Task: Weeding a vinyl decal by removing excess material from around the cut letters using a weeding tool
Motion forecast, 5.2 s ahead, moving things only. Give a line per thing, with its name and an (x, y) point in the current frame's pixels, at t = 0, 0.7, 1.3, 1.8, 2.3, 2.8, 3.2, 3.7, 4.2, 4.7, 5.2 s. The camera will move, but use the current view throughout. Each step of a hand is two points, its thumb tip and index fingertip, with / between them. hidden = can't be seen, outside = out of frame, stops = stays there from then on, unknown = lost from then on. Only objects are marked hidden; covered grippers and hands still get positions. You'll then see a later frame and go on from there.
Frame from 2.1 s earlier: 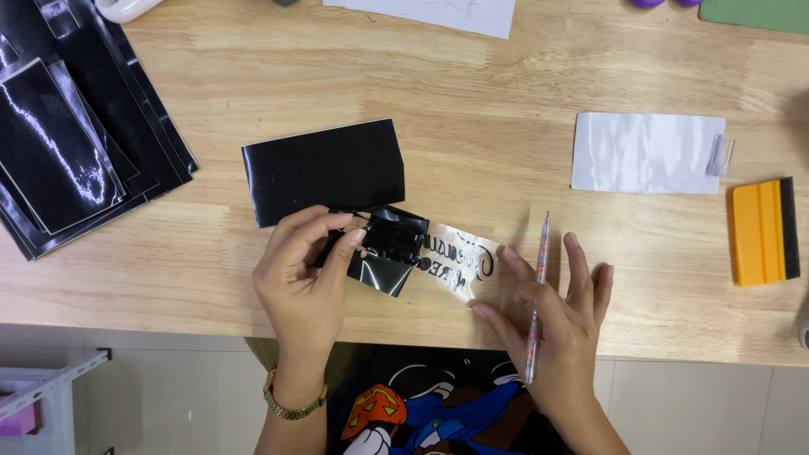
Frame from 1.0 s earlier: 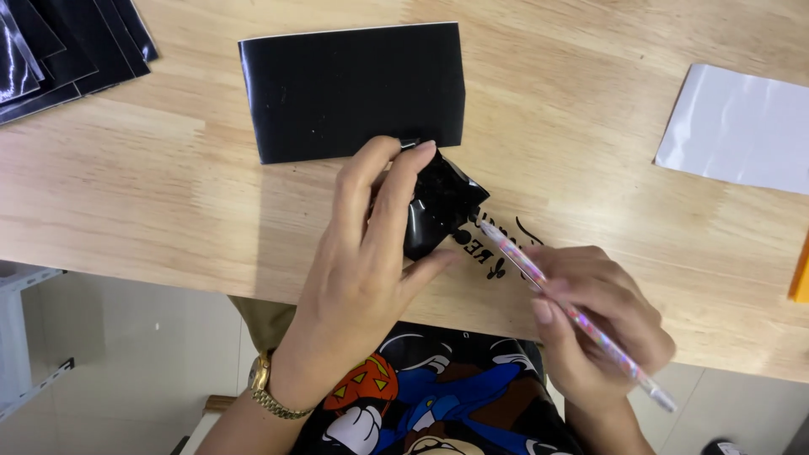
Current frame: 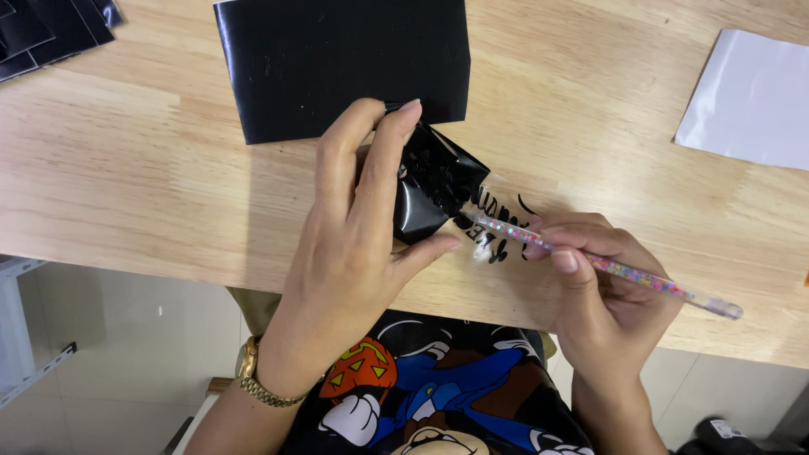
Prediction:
glittery weeding pen: (602, 264) (610, 247) (600, 250) (713, 240) (577, 310) (598, 306) (583, 309) stops
black excess vinyl with letter cutouts: (436, 177) (436, 179) (435, 181) (437, 184) (435, 187) (429, 185) (423, 187) (413, 187) (405, 186) (397, 181) (389, 179)
clear decal sheet with black lettering: (498, 224) (497, 228) (501, 233) (512, 236) stops
left hand: (470, 241)/(413, 113) (466, 248)/(414, 111) (469, 240)/(417, 107) (473, 238)/(409, 106) (470, 245)/(405, 109) (392, 179)/(388, 128) (373, 166)/(376, 130) (359, 160)/(359, 124) (353, 154)/(355, 122) (339, 153)/(340, 115) (325, 145)/(325, 111)
right hand: (560, 245)/(547, 241) (571, 232)/(552, 233) (559, 238)/(544, 231) (727, 257)/(719, 242) (522, 295)/(547, 299) (524, 300)/(570, 293) (544, 292)/(558, 294) stops

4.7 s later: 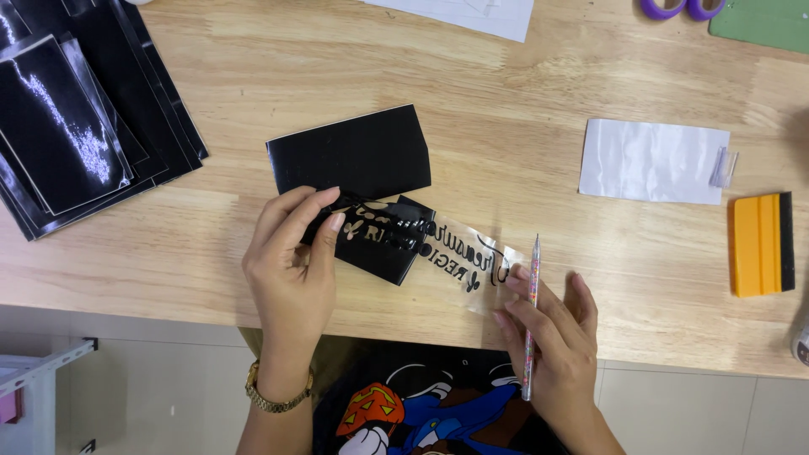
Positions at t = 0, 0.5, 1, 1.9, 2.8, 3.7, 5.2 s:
black excess vinyl with letter cutouts: (377, 230) (371, 229) (369, 228) (364, 225) (356, 224) (347, 221) (338, 218)
left hand: (337, 215)/(336, 192) (328, 211)/(327, 190) (324, 207)/(323, 186) (314, 203)/(313, 180) (303, 201)/(299, 179) (291, 198)/(287, 176) (280, 197)/(277, 176)

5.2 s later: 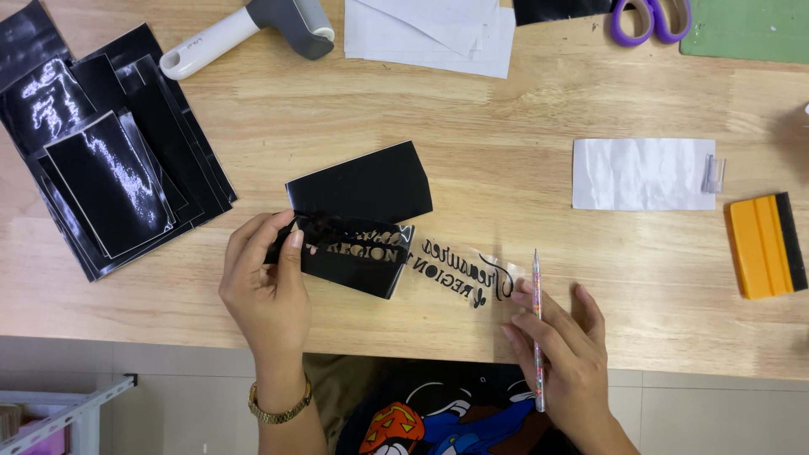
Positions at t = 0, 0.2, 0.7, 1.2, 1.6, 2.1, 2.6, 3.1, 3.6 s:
black excess vinyl with letter cutouts: (346, 246) (345, 247) (342, 247) (340, 248) (336, 247) (331, 247) (325, 250) (319, 250) (265, 255)
left hand: (294, 232)/(291, 213) (293, 231)/(289, 214) (289, 231)/(285, 214) (287, 231)/(282, 214) (283, 231)/(277, 214) (276, 233)/(268, 215) (266, 235)/(258, 219) (257, 235)/(250, 218) (192, 259)/(185, 238)

